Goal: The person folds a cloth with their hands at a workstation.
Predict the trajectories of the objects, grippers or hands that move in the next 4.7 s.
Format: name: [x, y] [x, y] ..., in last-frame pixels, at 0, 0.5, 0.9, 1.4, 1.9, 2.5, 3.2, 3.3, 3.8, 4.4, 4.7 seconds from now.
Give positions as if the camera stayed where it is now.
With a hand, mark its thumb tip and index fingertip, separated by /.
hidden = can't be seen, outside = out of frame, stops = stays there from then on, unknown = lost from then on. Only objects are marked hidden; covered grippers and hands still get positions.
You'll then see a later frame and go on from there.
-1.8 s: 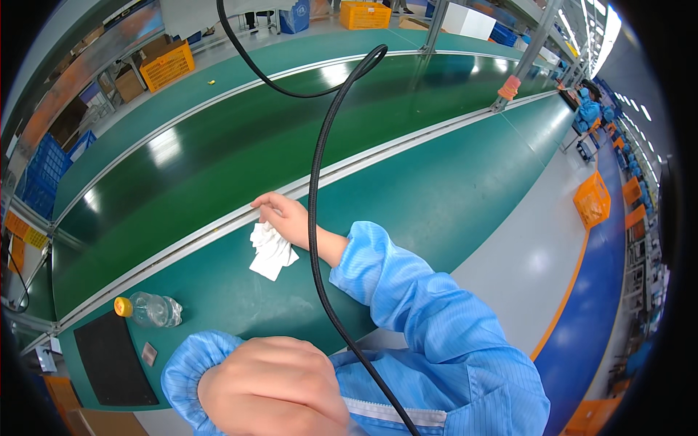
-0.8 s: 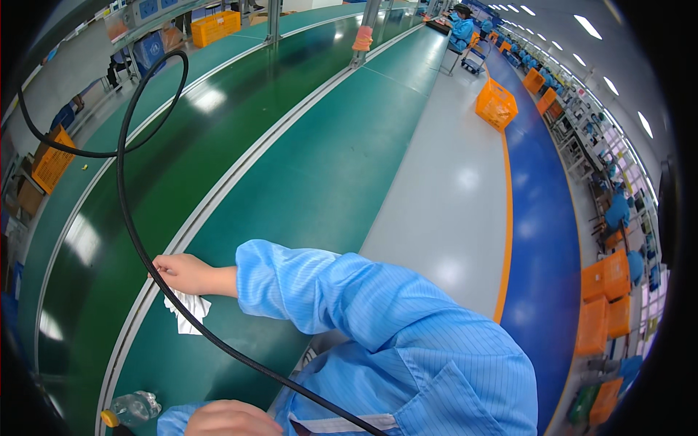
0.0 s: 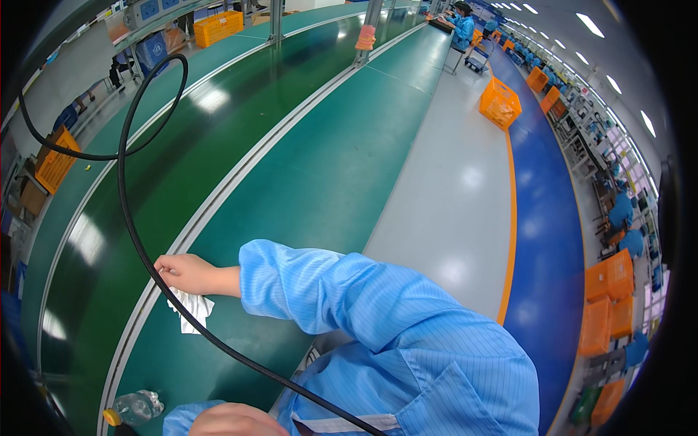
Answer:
white cloth: [191, 311] [191, 311] [191, 311] [191, 311] [191, 311] [193, 300] [197, 287] [197, 288] [196, 293] stops
left hand: outside outside outside outside outside [139, 369]/[140, 354] [206, 288]/[186, 276] [205, 287]/[185, 276] [176, 286]/[168, 280] [173, 281]/[168, 278] [163, 284]/[159, 280]
right hand: [165, 274]/[159, 275] [162, 276]/[158, 275] [164, 277]/[158, 275] [168, 278]/[160, 274] [172, 269]/[164, 266] [175, 242]/[169, 239] [173, 247]/[168, 246] [173, 247]/[168, 246] [170, 246]/[163, 244] [168, 253]/[160, 251] [164, 266]/[154, 262]

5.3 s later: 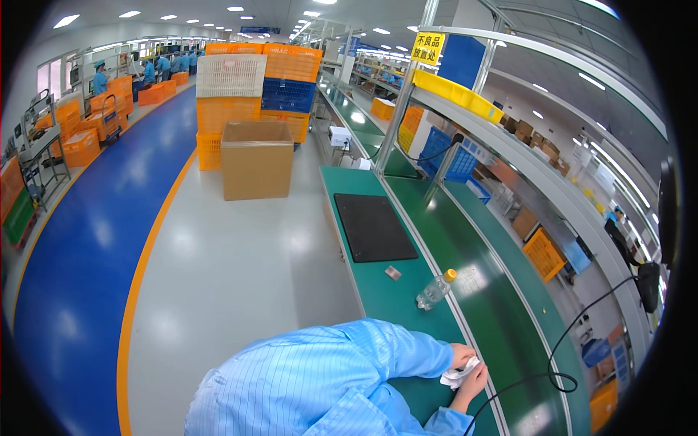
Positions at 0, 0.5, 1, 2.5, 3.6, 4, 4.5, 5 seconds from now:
left hand: [472, 358]/[474, 355] [475, 363]/[482, 354] [472, 364]/[471, 360] [459, 360]/[458, 362] [465, 343]/[465, 348] [462, 352]/[465, 352] [462, 357]/[459, 359] [460, 357]/[461, 358]

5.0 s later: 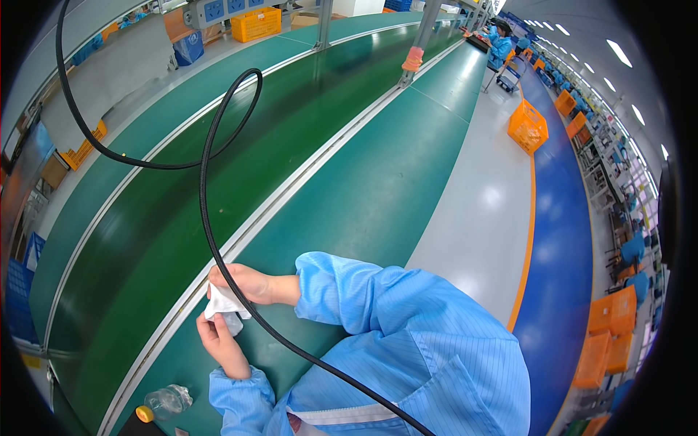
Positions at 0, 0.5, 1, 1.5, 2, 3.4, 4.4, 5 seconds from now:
white cloth: [226, 306] [221, 320] [226, 308] [226, 318] [223, 314] [231, 310] [230, 319] [229, 303]
left hand: [218, 315]/[216, 308] [200, 323]/[200, 311] [215, 319]/[212, 312] [214, 320]/[210, 313] [208, 328]/[201, 319] [219, 316]/[205, 313] [210, 318]/[203, 311] [230, 307]/[225, 302]
right hand: [212, 276]/[212, 285] [209, 298]/[211, 301] [213, 282]/[215, 290] [212, 310]/[222, 314] [214, 288]/[218, 294] [223, 286]/[217, 288] [220, 308]/[211, 298] [222, 288]/[220, 281]

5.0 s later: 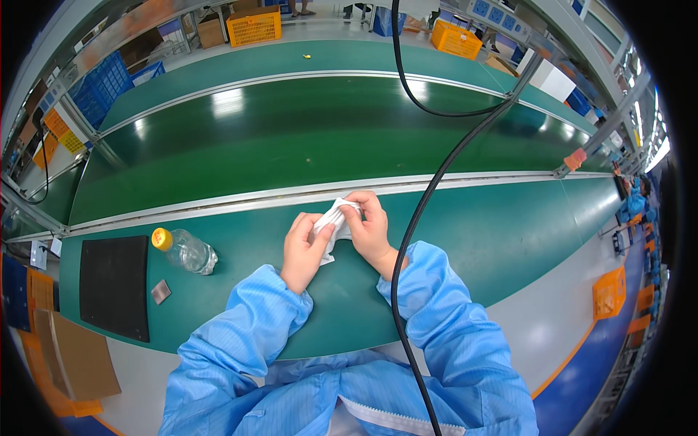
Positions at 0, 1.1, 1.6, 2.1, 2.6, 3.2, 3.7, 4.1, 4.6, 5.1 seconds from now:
white cloth: [334, 225] [328, 211] [324, 229] [330, 236] [322, 234] [321, 227] [332, 227] [333, 230] [311, 231] [318, 226]
left hand: [330, 227]/[328, 222] [314, 210]/[314, 198] [321, 222]/[313, 201] [324, 224]/[322, 212] [301, 216]/[299, 207] [297, 220]/[294, 212] [319, 224]/[311, 197] [324, 228]/[319, 210] [288, 221]/[278, 204] [289, 218]/[280, 199]
right hand: [342, 206]/[345, 200] [349, 192]/[343, 177] [340, 202]/[333, 196] [341, 203]/[335, 192] [326, 217]/[324, 194] [337, 201]/[337, 195] [341, 196]/[336, 191] [336, 202]/[332, 197] [314, 237]/[312, 227] [335, 204]/[324, 202]

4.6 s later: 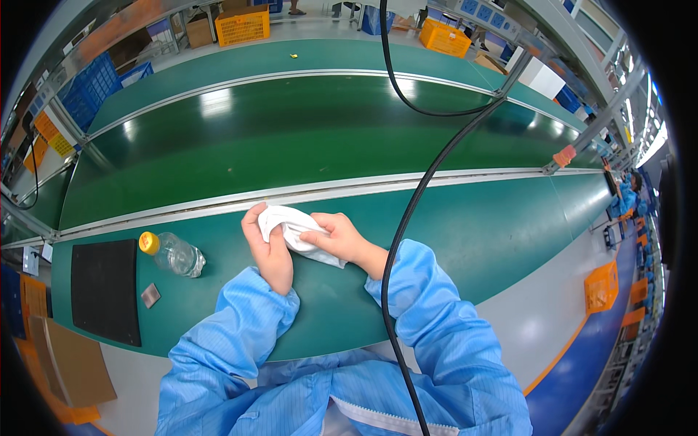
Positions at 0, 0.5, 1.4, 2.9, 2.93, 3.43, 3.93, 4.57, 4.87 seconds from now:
white cloth: [299, 232] [306, 226] [314, 220] [325, 218] [325, 216] [324, 217] [319, 227] stops
left hand: [276, 222]/[265, 205] [276, 219]/[267, 200] [310, 227]/[303, 203] [310, 224]/[309, 211] [312, 224]/[311, 213] [295, 218]/[297, 205] [308, 222]/[306, 213] [309, 221]/[307, 219] [309, 222]/[309, 220]
right hand: [302, 237]/[300, 228] [323, 205]/[312, 203] [329, 199]/[315, 201] [336, 190]/[316, 184] [338, 189]/[316, 184] [345, 186]/[328, 188] [316, 210]/[305, 213] [323, 201]/[312, 204] [323, 201]/[312, 203]

